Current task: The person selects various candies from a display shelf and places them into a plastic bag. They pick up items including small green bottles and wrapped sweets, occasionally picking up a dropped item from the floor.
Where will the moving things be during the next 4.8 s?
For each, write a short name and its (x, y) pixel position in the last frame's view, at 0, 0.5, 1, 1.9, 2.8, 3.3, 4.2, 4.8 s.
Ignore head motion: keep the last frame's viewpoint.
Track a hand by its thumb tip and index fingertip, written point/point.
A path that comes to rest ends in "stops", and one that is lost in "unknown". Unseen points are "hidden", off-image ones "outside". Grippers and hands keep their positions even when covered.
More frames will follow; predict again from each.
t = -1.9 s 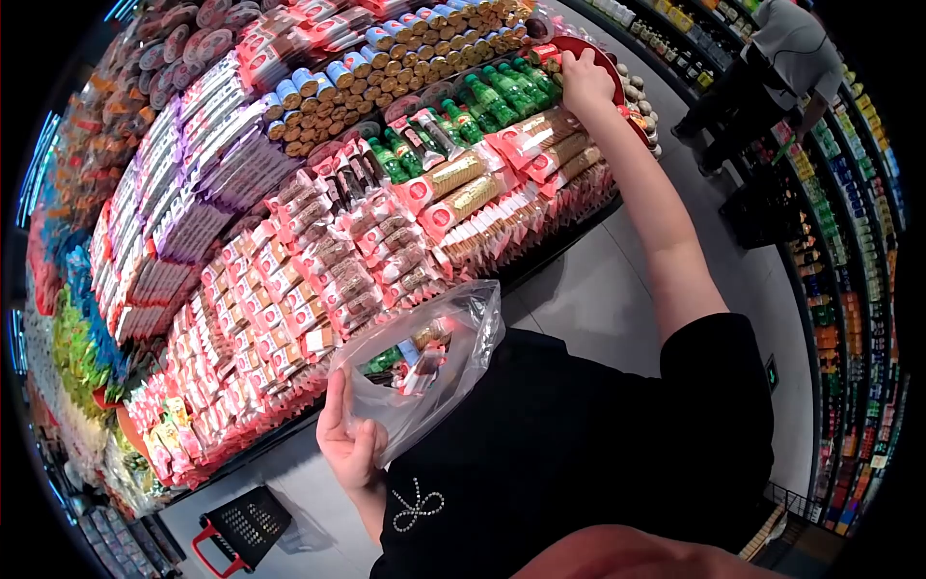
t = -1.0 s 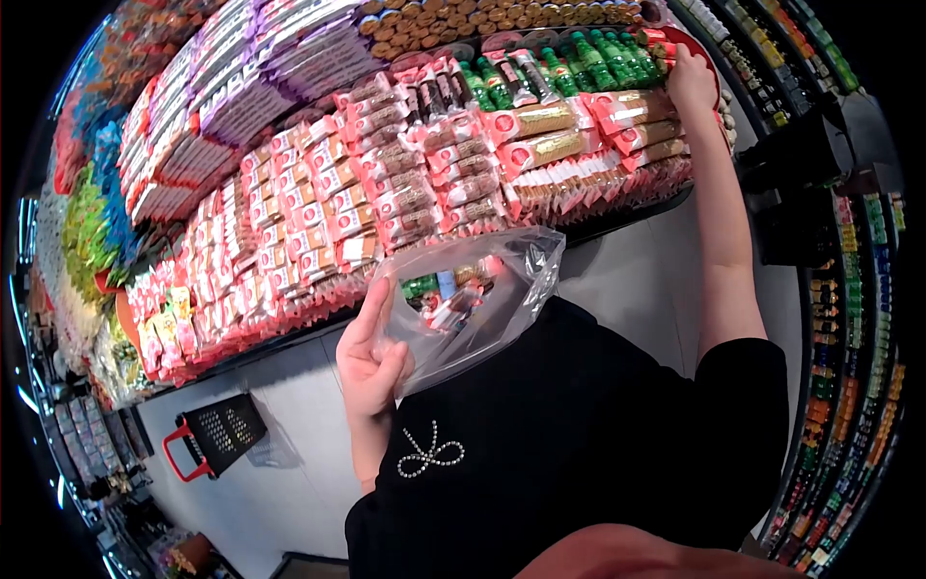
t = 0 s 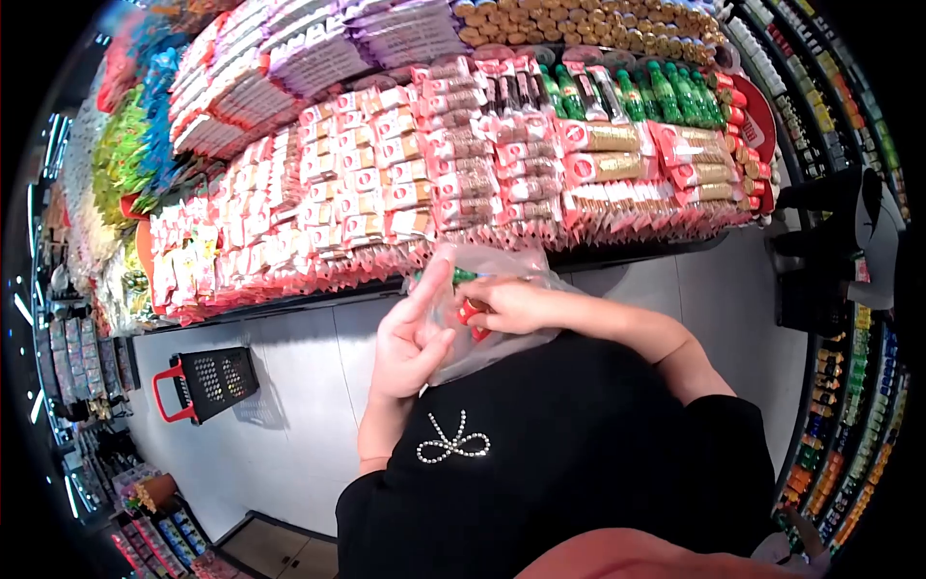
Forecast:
clear plastic bag: (485, 311) (486, 315) (482, 318) (429, 358) (406, 198) (394, 36) (443, 93) (428, 152)
red can-shaped candies: (472, 316) (471, 300) (455, 313) (414, 347) hidden hidden hidden hidden
left hand: (446, 338)/(440, 267) (443, 335)/(432, 265) (441, 343)/(430, 281) (382, 381)/(364, 334) unknown
right hand: (475, 323)/(467, 307) (486, 328)/(472, 289) (545, 291)/(552, 258) (478, 348)/(491, 338) unknown

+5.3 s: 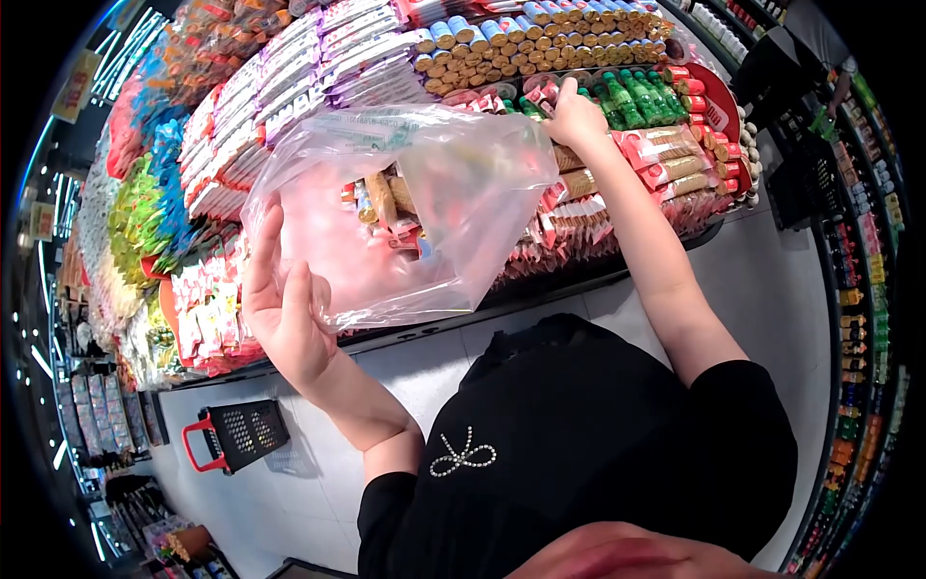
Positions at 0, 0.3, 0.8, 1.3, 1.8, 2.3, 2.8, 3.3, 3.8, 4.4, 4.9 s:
clear plastic bag: (398, 214) (394, 214) (366, 224) (331, 246) (357, 220) (368, 227) (359, 227) (363, 228) (360, 230) (331, 237) (346, 237)
dark candies in red-ended wrappers: (544, 97) (559, 77) (321, 263) (329, 248) (336, 236) (339, 229) (327, 228) (326, 228) (317, 234) (319, 254) (321, 270)
blue can-shaped candies with gold ends: hidden hidden hidden hidden (449, 28) (449, 28) (449, 28) (435, 26) outside (280, 209) (256, 253)
left hand: (300, 261)/(271, 208) (298, 267)/(262, 212) (297, 281)/(249, 225) (294, 293)/(242, 239) (293, 287)/(239, 240) (293, 289)/(239, 241) (292, 289)/(241, 241) (292, 288)/(241, 236) (292, 291)/(243, 239) (292, 290)/(248, 234) (284, 282)/(241, 232)
right hand: (545, 124)/(570, 95) (563, 98)/(591, 70) (396, 276)/(352, 211) (341, 200)/(320, 185) (384, 361)/(349, 339) (466, 35)/(470, 13) (437, 50)/(446, 17) (446, 40)/(448, 19) (444, 2)/outside (336, 223)/(323, 206) (374, 271)/(337, 250)

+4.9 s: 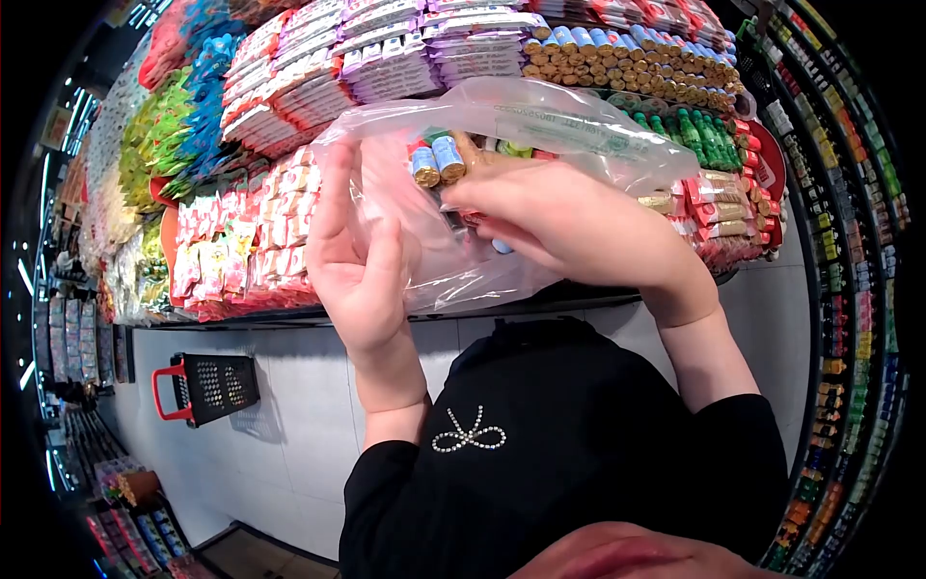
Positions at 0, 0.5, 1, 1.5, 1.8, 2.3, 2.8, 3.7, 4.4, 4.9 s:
clear plastic bag: (485, 188) (484, 194) (486, 197) (479, 198) (483, 198) (486, 201) (491, 200) (493, 199) (504, 195) (528, 174)
dark candies in red-ended wrappers: (454, 216) (469, 194) (477, 194) (477, 195) (478, 193) (477, 194) (473, 195) (465, 196) (453, 201) (466, 183)
blue can-shaped candies with gold ends: (435, 159) (492, 163) (501, 165) hidden hidden hidden hidden (491, 168) (465, 174) (515, 155)
small green bottles: (715, 140) (715, 140) (715, 140) (715, 140) (715, 140) (715, 140) (715, 140) (719, 139) (710, 129) (765, 174)
left hand: (388, 220)/(342, 145) (365, 209)/(318, 153) (372, 219)/(324, 161) (373, 228)/(319, 169) (380, 219)/(326, 160) (382, 222)/(327, 162) (373, 228)/(323, 169) (370, 232)/(323, 166) (383, 224)/(331, 155) (424, 179)/(376, 94)
right hand: (499, 234)/(460, 200) (727, 199)/(715, 187) (663, 175)/(668, 165) (701, 142)/(716, 140) (690, 150)/(713, 150) (703, 153)/(711, 148) (683, 148)/(712, 142) (681, 148)/(712, 140) (688, 143)/(719, 134) (756, 262)/(799, 134)

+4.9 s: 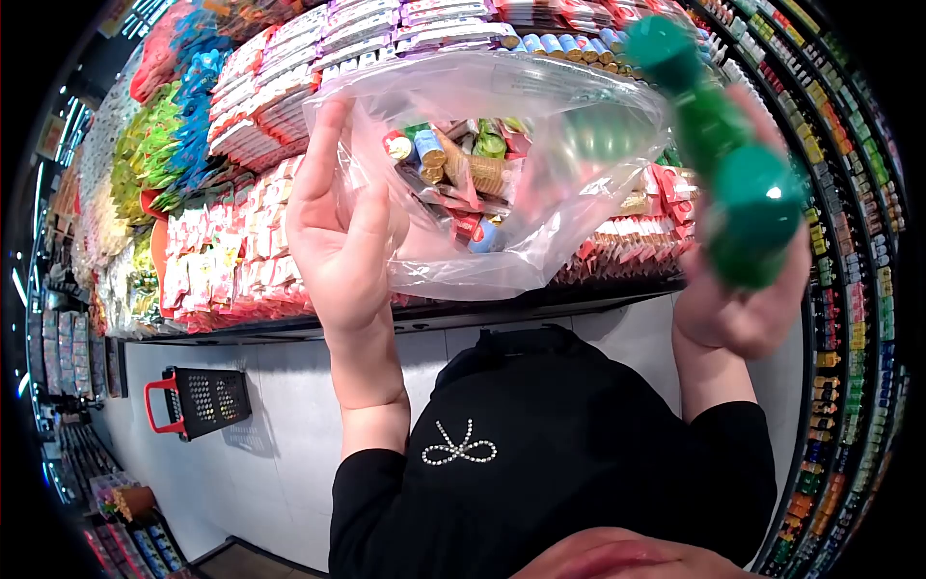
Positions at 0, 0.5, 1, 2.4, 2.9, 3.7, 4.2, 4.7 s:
clear plastic bag: (477, 174) (448, 174) (446, 168) (463, 186) (463, 191) (440, 229) (457, 210) (438, 181)
dark candies in red-ended wrappers: (420, 185) (415, 190) (419, 194) (448, 201) (444, 206) (444, 214) (438, 205) hidden
blue can-shaped candies with gold ends: (427, 149) (430, 172) (429, 160) (444, 170) (442, 176) (441, 187) (434, 177) hidden
small green bottles: (716, 152) (423, 129) (430, 128) (482, 139) (482, 142) (444, 166) (462, 152) hidden
bunch of brown candies in pink wrappers: hidden hidden hidden (546, 225) (549, 239) (558, 242) (562, 251) (413, 161)
left hand: (380, 183)/(337, 108) (371, 195)/(325, 115) (374, 189)/(330, 109) (351, 215)/(303, 155) (348, 222)/(308, 157) (354, 219)/(334, 153) (351, 210)/(317, 147) (350, 197)/(308, 133)
right hand: (706, 238)/(742, 103) (466, 155)/(458, 129) (446, 142)/(466, 110) (553, 248)/(556, 219) (560, 252)/(553, 220) (558, 247)/(551, 213) (570, 256)/(568, 227) (444, 181)/(421, 126)

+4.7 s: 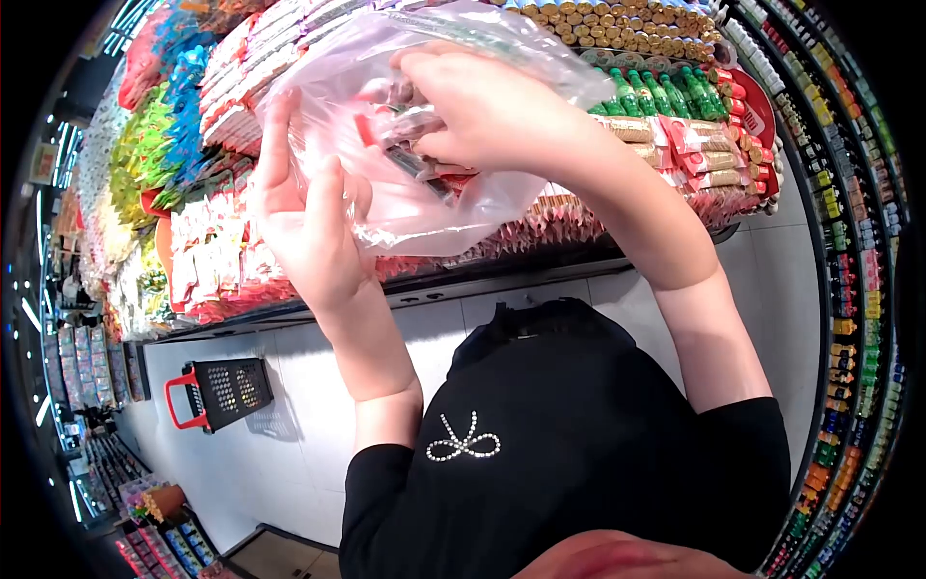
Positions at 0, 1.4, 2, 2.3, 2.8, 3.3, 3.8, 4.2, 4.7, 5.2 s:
clear plastic bag: (427, 130) (523, 54) (541, 99) (531, 97) hidden hidden hidden (532, 63) (555, 53) (545, 63)
small green bottles: hidden (462, 78) hidden hidden hidden hidden hidden hidden hidden (525, 38)
bunch of brown candies in pink wrappers: (401, 116) (524, 66) hidden hidden hidden hidden hidden hidden hidden hidden
single brown candy in pink wrapper: hidden hidden (536, 301) (536, 301) (536, 301) (536, 301) (540, 306) (590, 367) (614, 318) (537, 54)
left hand: (333, 155)/(287, 99) outside (542, 119)/(554, 45) (508, 90)/(513, 38) (445, 52)/(439, 7) (477, 61)/(474, 15) (478, 67)/(475, 16) (504, 128)/(483, 48) (441, 63)/(398, 30) (401, 106)/(457, 51)
right hand: (435, 132)/(406, 80) outside (678, 260)/(682, 251) (616, 321)/(617, 319) (559, 348)/(559, 347) (535, 308)/(534, 305) (537, 316)/(536, 312) (582, 371)/(584, 368) (614, 349)/(631, 351) (603, 136)/(587, 109)

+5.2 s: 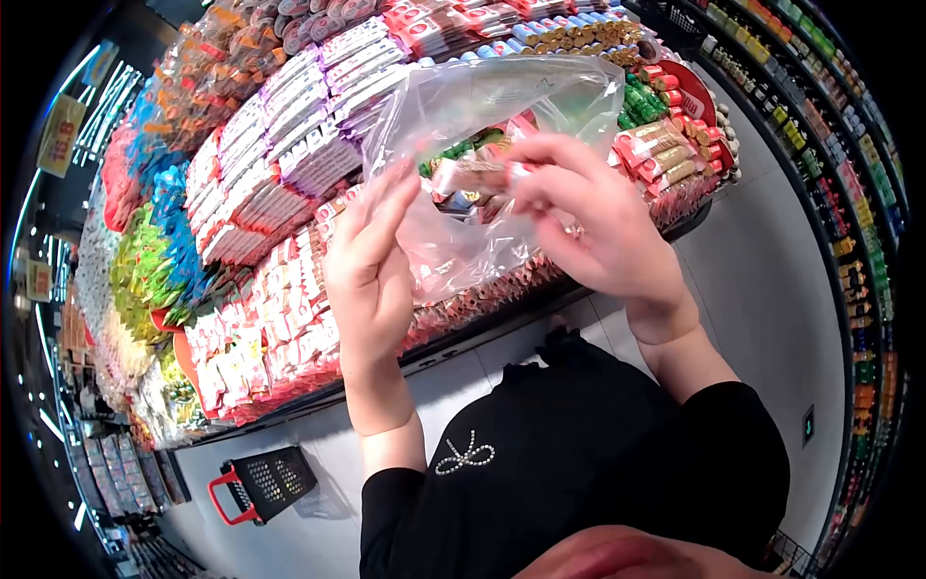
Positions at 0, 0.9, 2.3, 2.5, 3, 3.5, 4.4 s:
clear plastic bag: (485, 166) (469, 181) (492, 176) (493, 175) (495, 165) (484, 182) (479, 179)
bunch of brown candies in pink wrappers: hidden (514, 177) (528, 160) (528, 159) (523, 150) (520, 167) (515, 172)
single brown candy in pink wrapper: (475, 175) (488, 153) (480, 148) (478, 147) (473, 141) (472, 156) (477, 161)
left hand: (382, 235)/(413, 181) (385, 202)/(328, 158) (376, 195)/(333, 148) (376, 198)/(331, 154) (380, 211)/(341, 154) (367, 210)/(324, 163) (368, 208)/(325, 161)
right hand: (545, 219)/(525, 206) (626, 155)/(619, 133) (579, 147)/(589, 118) (577, 147)/(589, 115) (573, 143)/(588, 113) (577, 140)/(588, 111) (582, 137)/(590, 111)

